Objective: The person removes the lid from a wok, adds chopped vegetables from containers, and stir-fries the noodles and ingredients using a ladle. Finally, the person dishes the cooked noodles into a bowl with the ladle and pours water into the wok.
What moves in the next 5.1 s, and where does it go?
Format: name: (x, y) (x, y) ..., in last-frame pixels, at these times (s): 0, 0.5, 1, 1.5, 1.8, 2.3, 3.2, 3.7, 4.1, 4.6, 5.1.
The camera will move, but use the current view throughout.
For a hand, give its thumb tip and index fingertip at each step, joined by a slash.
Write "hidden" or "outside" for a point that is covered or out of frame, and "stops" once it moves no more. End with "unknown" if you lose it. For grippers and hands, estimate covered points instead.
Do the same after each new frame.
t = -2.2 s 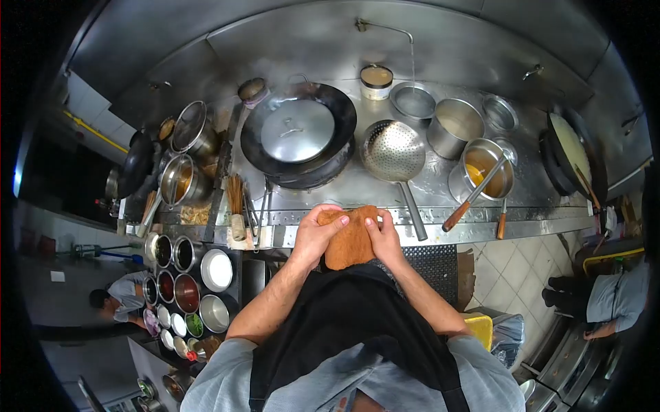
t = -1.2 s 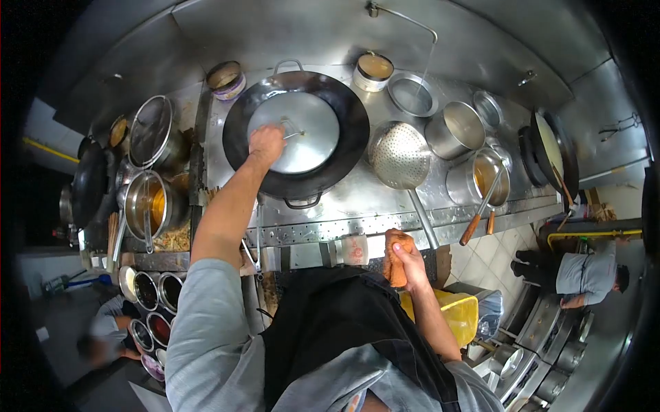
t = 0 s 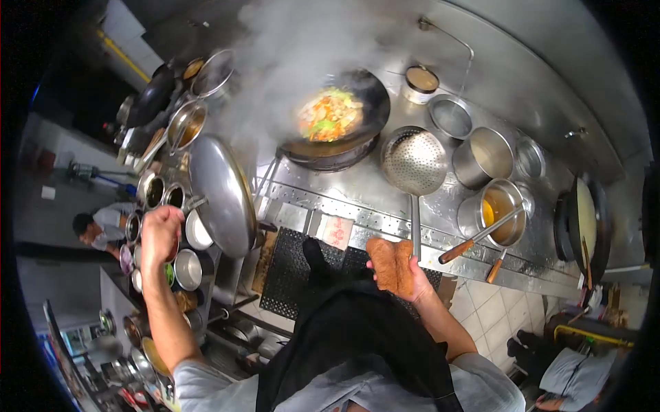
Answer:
orange cloth: (392, 266) (351, 283) (345, 286) (347, 253) (320, 270) (350, 274) (450, 317) (344, 203) (310, 161) (307, 176) (308, 178)
round metal wok lid: (222, 196) (252, 292) (242, 264) (240, 261) (234, 258) stops
long metal ladle with wooden grip: (487, 231) (487, 231) (487, 231) (487, 231) (487, 231) (487, 231) (470, 205) (268, 156) (267, 140) (259, 155) (254, 166)
left hand: (178, 214)/(181, 221) (236, 297)/(239, 301) (236, 273)/(236, 279) (239, 270)/(237, 274) (243, 275)/(241, 273) (280, 254)/(283, 249) (430, 253)/(438, 232) (234, 202)/(237, 183) (230, 176)/(239, 154) (221, 190)/(229, 170) (210, 210)/(217, 186)
right hand: (415, 256)/(379, 248) (357, 274)/(345, 277) (339, 289)/(347, 281) (339, 252)/(350, 247) (318, 276)/(317, 266) (346, 269)/(348, 267) (469, 319)/(447, 302) (356, 193)/(341, 194) (306, 149)/(302, 154) (304, 170)/(302, 169) (304, 170)/(302, 170)

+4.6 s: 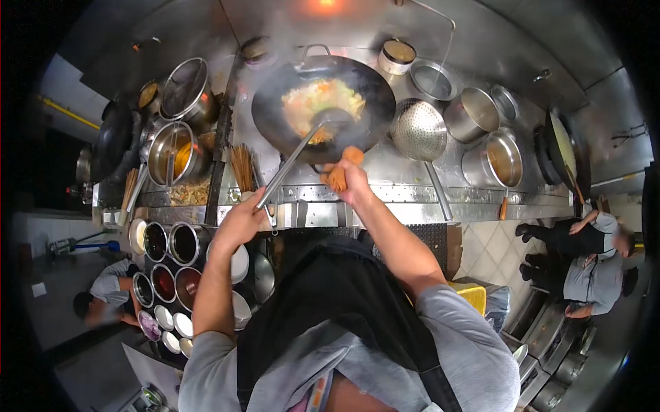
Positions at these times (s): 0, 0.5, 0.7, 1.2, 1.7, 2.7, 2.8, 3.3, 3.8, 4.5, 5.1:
orange cloth: (341, 170) (346, 172) (358, 211) (347, 154) (370, 175) (433, 230) (431, 227) (387, 200) (346, 155) (347, 154) (355, 206)
long metal ladle with wooden grip: (289, 162) (295, 175) (302, 173) (274, 123) (318, 103) (432, 86) (422, 84) (315, 105) (282, 133) (285, 139) (300, 173)
large black wok: (323, 109) (326, 111) (329, 131) (323, 99) (325, 99) (325, 99) (325, 99) (325, 99) (323, 100) (323, 101) (329, 127)
left hand: (261, 213)/(261, 187) (263, 239)/(261, 210) (280, 242)/(275, 211) (270, 189)/(258, 165) (309, 155)/(301, 133) (430, 90)/(436, 95) (416, 92)/(423, 96) (299, 142)/(296, 119) (259, 180)/(261, 154) (264, 195)/(262, 168) (275, 235)/(272, 206)
right hand: (337, 164)/(332, 164) (340, 165)/(335, 165) (350, 205)/(344, 201) (342, 147)/(337, 148) (371, 163)/(363, 168) (440, 221)/(429, 223) (437, 217)/(425, 219) (392, 185)/(378, 192) (340, 146)/(335, 150) (340, 147)/(335, 150) (350, 201)/(343, 197)

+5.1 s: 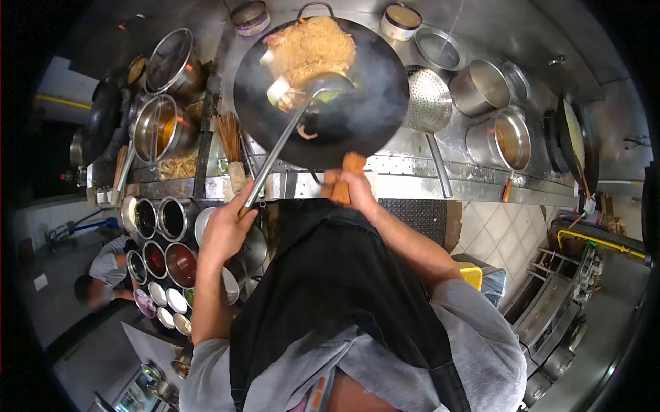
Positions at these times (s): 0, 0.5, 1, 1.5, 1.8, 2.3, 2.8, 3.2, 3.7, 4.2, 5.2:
orange cloth: (345, 179) (334, 123) (336, 123) (341, 130) (382, 167) (422, 191) (408, 206) (385, 234) (385, 247) (384, 257) (382, 275)
long metal ladle with wooden grip: (280, 144) (264, 142) (288, 79) (285, 85) (319, 86) (302, 77) (301, 110) stops
large black wok: (321, 93) (316, 64) stops
handful of chopped green vegetables: hidden hidden hidden hidden hidden hidden hidden (190, 315) (199, 291) stops
left hand: (253, 214)/(249, 182) (234, 210)/(232, 179) (279, 124)/(272, 101) (257, 135)/(263, 107) (310, 133)/(302, 111) (298, 127)/(292, 103) (266, 188)/(255, 174) (179, 316)/(177, 311) (196, 294)/(195, 289) (194, 298)/(192, 293) (199, 293)/(195, 290)
right hand: (340, 173)/(333, 168) (329, 117)/(324, 116) (329, 115)/(323, 117) (337, 117)/(331, 123) (380, 155)/(370, 160) (425, 181)/(412, 183) (403, 201)/(397, 200) (378, 241)/(376, 238) (368, 270)/(366, 270) (376, 263)/(372, 268) (376, 280)/(375, 282)

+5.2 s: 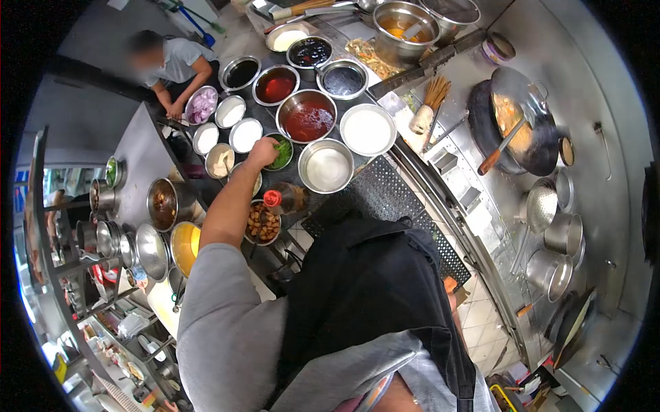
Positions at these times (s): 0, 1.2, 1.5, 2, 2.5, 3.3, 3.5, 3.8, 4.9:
orange cloth: (450, 285) (445, 286) (459, 287) (493, 289) (524, 187) (497, 207) (522, 177) (500, 210) (519, 169)
long metal ladle with wooden grip: (508, 138) (508, 138) (508, 138) (508, 138) (508, 124) (512, 130) (506, 138) (512, 139) (507, 126)
large black wok: (524, 122) (524, 122) (524, 122) (524, 122) (524, 122) (519, 148) (532, 137) (521, 151) (534, 130)
handful of chopped green vegetables: (277, 151) (322, 115) (526, 109) (555, 144) (555, 144) hidden hidden hidden hidden
left hand: (281, 153)/(276, 147) (333, 121)/(332, 119) (522, 112)/(516, 107) (554, 108)/(549, 104) (500, 150)/(505, 134) (488, 143)/(505, 128) (487, 146)/(500, 132) (488, 159)/(505, 141) (494, 137)/(498, 122)
right hand: (442, 286)/(439, 286) (442, 279)/(440, 279) (457, 279)/(455, 278) (494, 282)/(492, 279) (533, 178)/(520, 176) (498, 203)/(495, 197) (526, 174)/(521, 171) (500, 206)/(496, 197) (522, 163)/(515, 159)

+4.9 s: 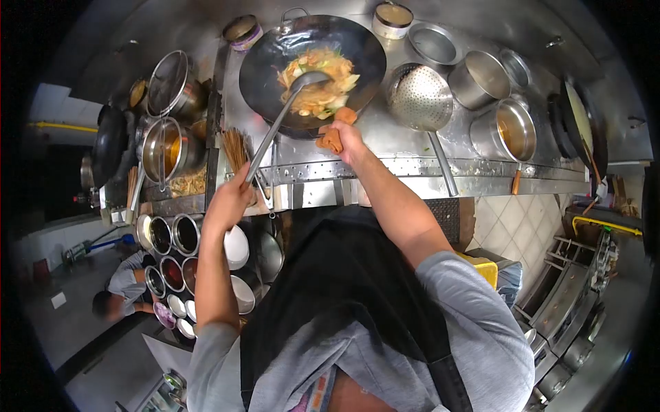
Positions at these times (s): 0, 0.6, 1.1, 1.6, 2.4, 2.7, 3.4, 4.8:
orange cloth: (336, 131) (340, 138) (341, 148) (342, 150) (336, 131) (344, 140) (348, 151) (347, 189)
long metal ladle with wooden grip: (273, 130) (264, 149) (261, 160) (263, 172) (246, 164) (254, 135) (276, 130) (275, 143)
large black wok: (312, 72) (314, 84) (315, 87) (314, 89) (310, 75) (308, 74) (308, 74) (319, 106)
left hand: (251, 191)/(247, 165) (232, 213)/(232, 182) (229, 237)/(226, 203) (231, 258)/(227, 224) (219, 233)/(216, 201) (243, 208)/(234, 183) (255, 184)/(255, 156) (258, 213)/(254, 184)
right hand: (331, 124)/(323, 127) (335, 130)/(328, 131) (336, 142)/(331, 142) (337, 142)/(333, 142) (330, 126)/(325, 127) (343, 126)/(335, 135) (354, 133)/(339, 147) (340, 186)/(335, 182)

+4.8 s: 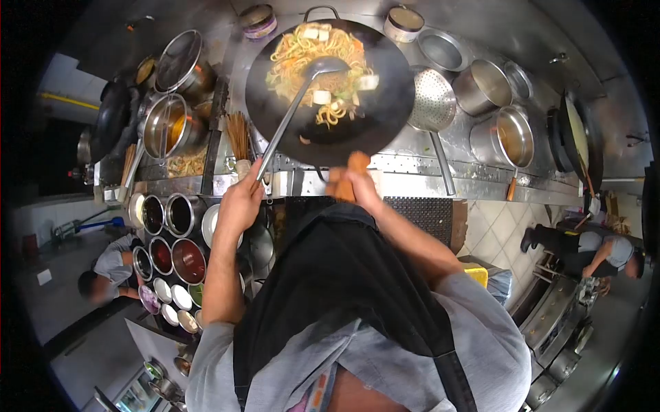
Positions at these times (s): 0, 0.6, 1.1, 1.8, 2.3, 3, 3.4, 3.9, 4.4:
orange cloth: (350, 177) (355, 180) (354, 170) (386, 149) (397, 163) (412, 192) (401, 184) (372, 176) (373, 183)
long metal ladle with wooden grip: (283, 126) (282, 136) (287, 136) (474, 33) (456, 51) (463, 68) (457, 65) (433, 46) (417, 39)
large black wok: (330, 93) (330, 97) (328, 92) (322, 65) stops
left hand: (260, 190)/(260, 160) (251, 216)/(249, 183) (253, 224)/(247, 189) (466, 35)/(470, 39) (449, 53)/(454, 58) (452, 68)/(451, 68) (447, 69)/(446, 69) (428, 53)/(428, 55) (406, 45)/(414, 49)
right hand: (344, 173)/(338, 170) (352, 176)/(342, 171) (350, 167)/(343, 161) (383, 138)/(376, 141) (397, 152)/(388, 154) (410, 183)/(403, 183) (395, 181)/(395, 175) (365, 186)/(374, 172) (371, 188)/(383, 175)

